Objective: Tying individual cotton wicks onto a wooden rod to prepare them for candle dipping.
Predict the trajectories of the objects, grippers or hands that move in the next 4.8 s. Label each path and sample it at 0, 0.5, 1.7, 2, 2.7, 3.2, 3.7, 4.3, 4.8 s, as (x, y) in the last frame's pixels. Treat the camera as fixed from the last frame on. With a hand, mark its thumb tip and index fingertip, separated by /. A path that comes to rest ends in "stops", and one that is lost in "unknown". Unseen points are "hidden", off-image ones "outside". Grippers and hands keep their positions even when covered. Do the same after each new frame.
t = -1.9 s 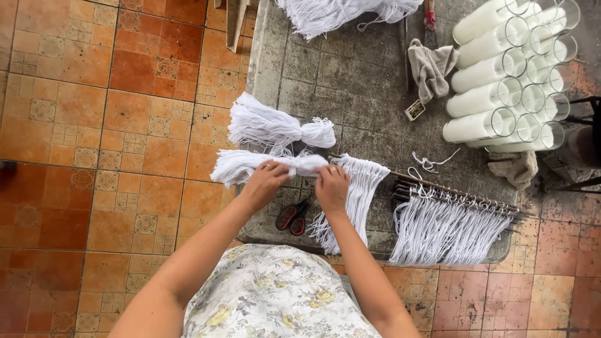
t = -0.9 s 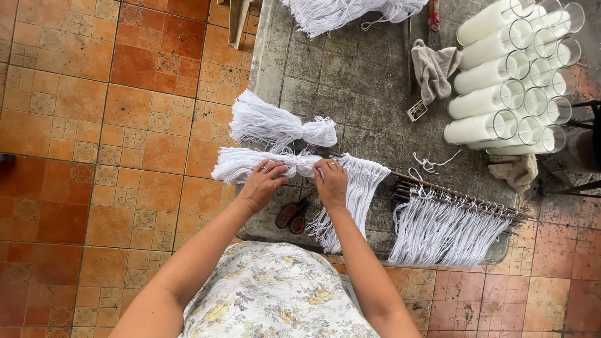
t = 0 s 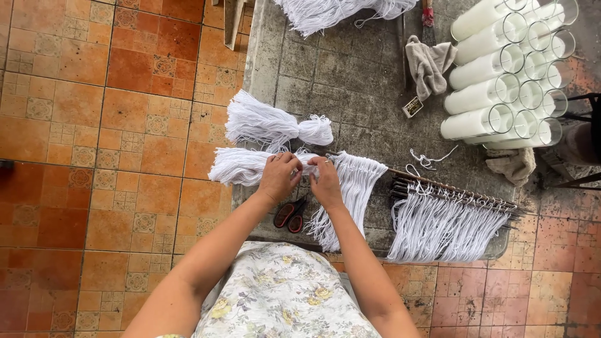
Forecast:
long tied bundle of white wicks: (256, 166) (256, 165) (257, 158) (264, 155) stops
single white cotton wick: hidden hidden (450, 244) (363, 178) (276, 193) (273, 182) (289, 201) (302, 204) (296, 191)
left hand: (302, 173)/(299, 170) (303, 173)/(299, 171) (279, 162)/(290, 139) (350, 176)/(373, 196) (239, 197)/(241, 195) (246, 195)/(250, 189) (286, 198)/(281, 196) (294, 209)/(298, 224) (256, 176)/(252, 179)
right hand: (310, 174)/(309, 166) (307, 174)/(308, 166) (456, 259)/(450, 260) (350, 187)/(356, 178) (289, 200)/(290, 192) (275, 191)/(283, 190) (287, 207)/(295, 209) (313, 188)/(322, 192) (349, 188)/(354, 186)

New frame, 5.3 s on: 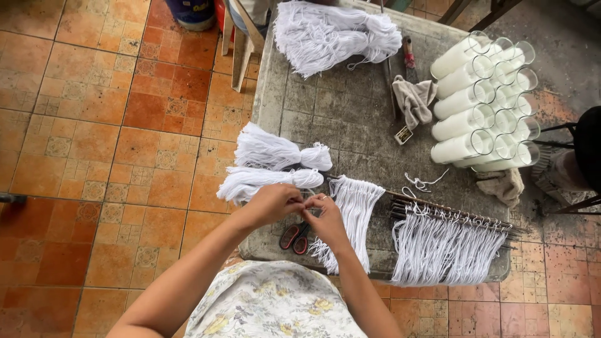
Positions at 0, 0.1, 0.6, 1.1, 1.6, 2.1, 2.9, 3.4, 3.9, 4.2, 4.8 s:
long tied bundle of white wicks: (268, 180) (268, 180) (268, 180) (270, 176) (277, 167) stops
short tied bundle of white wicks: (279, 152) (279, 152) (287, 137) (301, 120) stops
red and black scissors: (300, 233) (300, 233) (300, 233) (300, 233) (300, 233) (300, 233) (303, 218) (373, 189) (410, 156) stops
single white cotton wick: (304, 203) (310, 193) (313, 200) (316, 195) (329, 196) (328, 199) (414, 222) (424, 238) (440, 247) (443, 244) (370, 205)
left hand: (302, 208)/(299, 205) (306, 196)/(303, 195) (302, 130)/(309, 122) (286, 173)/(294, 158) (332, 171)/(348, 197) (290, 203)/(292, 214) (299, 229)/(296, 213) (386, 179)/(385, 182) (426, 164)/(415, 160) (470, 208)/(458, 218) (368, 203)/(363, 199)
right hand: (297, 209)/(300, 211) (302, 202)/(305, 204) (320, 211)/(321, 218) (316, 202)/(315, 208) (322, 202)/(319, 202) (375, 192)/(369, 187) (433, 217)/(431, 217) (433, 228)/(429, 229) (448, 234)/(444, 235) (441, 226)/(434, 226) (371, 208)/(372, 205)

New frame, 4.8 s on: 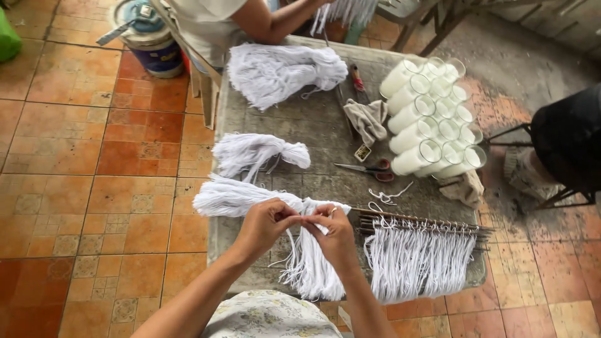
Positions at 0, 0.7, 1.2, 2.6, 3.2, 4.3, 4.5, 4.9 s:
single white cotton wick: (302, 221) (224, 217) (241, 215) (239, 217) (236, 217) (256, 232) (277, 210) (286, 221)
left hand: (301, 219)/(297, 216) (216, 214)/(218, 210) (239, 232)/(228, 225) (228, 203)/(230, 208) (214, 200)/(214, 205) (268, 235)/(275, 212) (278, 252)/(279, 263) (286, 237)/(285, 248)
right hand: (302, 223)/(303, 221) (241, 216)/(239, 214) (244, 211)/(249, 208) (253, 222)/(251, 220) (251, 221)/(248, 218) (270, 205)/(249, 208) (293, 201)/(270, 190) (299, 209)/(285, 198)

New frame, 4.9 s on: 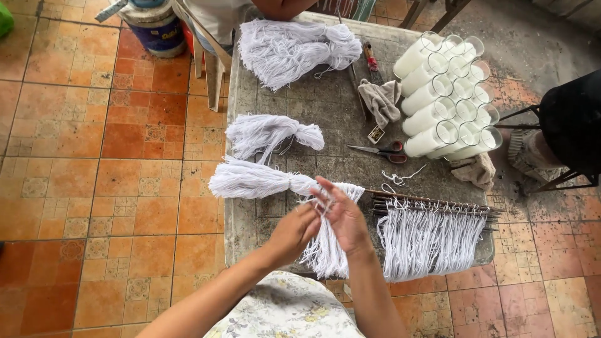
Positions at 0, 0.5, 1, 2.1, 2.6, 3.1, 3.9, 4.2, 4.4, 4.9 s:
long tied bundle of white wicks: (260, 181) (260, 181) (263, 169) (263, 173) (264, 176) (243, 188) stops
single white cotton wick: (321, 205) (335, 188) hidden hidden hidden hidden hidden hidden hidden hidden
single white cotton wick: hidden hidden hidden hidden (373, 221) (319, 211) (278, 225) (255, 213) (266, 220) (271, 228)
left hand: (323, 220)/(320, 231) (284, 195)/(282, 194) (302, 189)/(303, 186) (300, 191)/(302, 186) (297, 183)/(300, 179) (268, 223)/(279, 217) (246, 230)/(241, 229) (240, 229)/(241, 230) (265, 225)/(263, 218) (252, 220)/(265, 207)
right hand: (334, 193)/(319, 182) (319, 187)/(321, 182) (307, 192)/(313, 194) (312, 193)/(313, 193) (376, 245)/(381, 245) (364, 204)/(369, 207) (252, 233)/(254, 225) (253, 220)/(259, 221) (263, 229)/(272, 230) (261, 236)/(271, 238)

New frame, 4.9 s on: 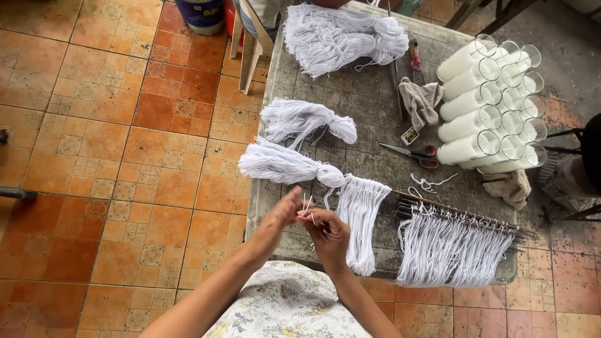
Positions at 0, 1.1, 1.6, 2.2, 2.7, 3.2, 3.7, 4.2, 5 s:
single white cotton wick: (307, 211) (330, 189) (321, 153) (302, 204) (306, 196) (184, 133) outside outside outside
left hand: (294, 200)/(302, 190) (317, 190)/(317, 192) (298, 170)/(301, 171) (306, 205)/(315, 201) (286, 192)/(291, 195) (150, 131)/(155, 129) outside outside outside
right hand: (297, 217)/(306, 221) (314, 202)/(318, 184) (328, 153)/(326, 140) (337, 206)/(332, 194) (306, 210)/(311, 171) (189, 141)/(187, 115) outside outside outside

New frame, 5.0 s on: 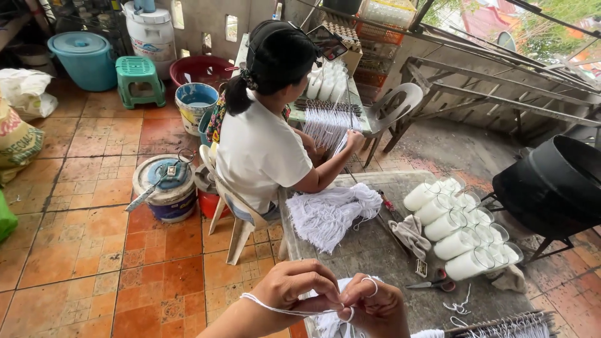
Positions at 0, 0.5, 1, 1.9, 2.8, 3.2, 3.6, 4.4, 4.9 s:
single white cotton wick: (315, 313) (294, 263) (282, 243) (285, 233) (307, 234) outside outside outside outside
left hand: (340, 304)/(336, 299) (314, 249)/(311, 245) (299, 228)/(297, 224) (307, 218)/(305, 215) (327, 216)/(330, 216) outside outside outside outside
right hand: (341, 312)/(346, 306) (320, 266)/(325, 263) (307, 248)/(313, 244) (315, 241)/(320, 238) (347, 235)/(342, 240) outside outside outside outside

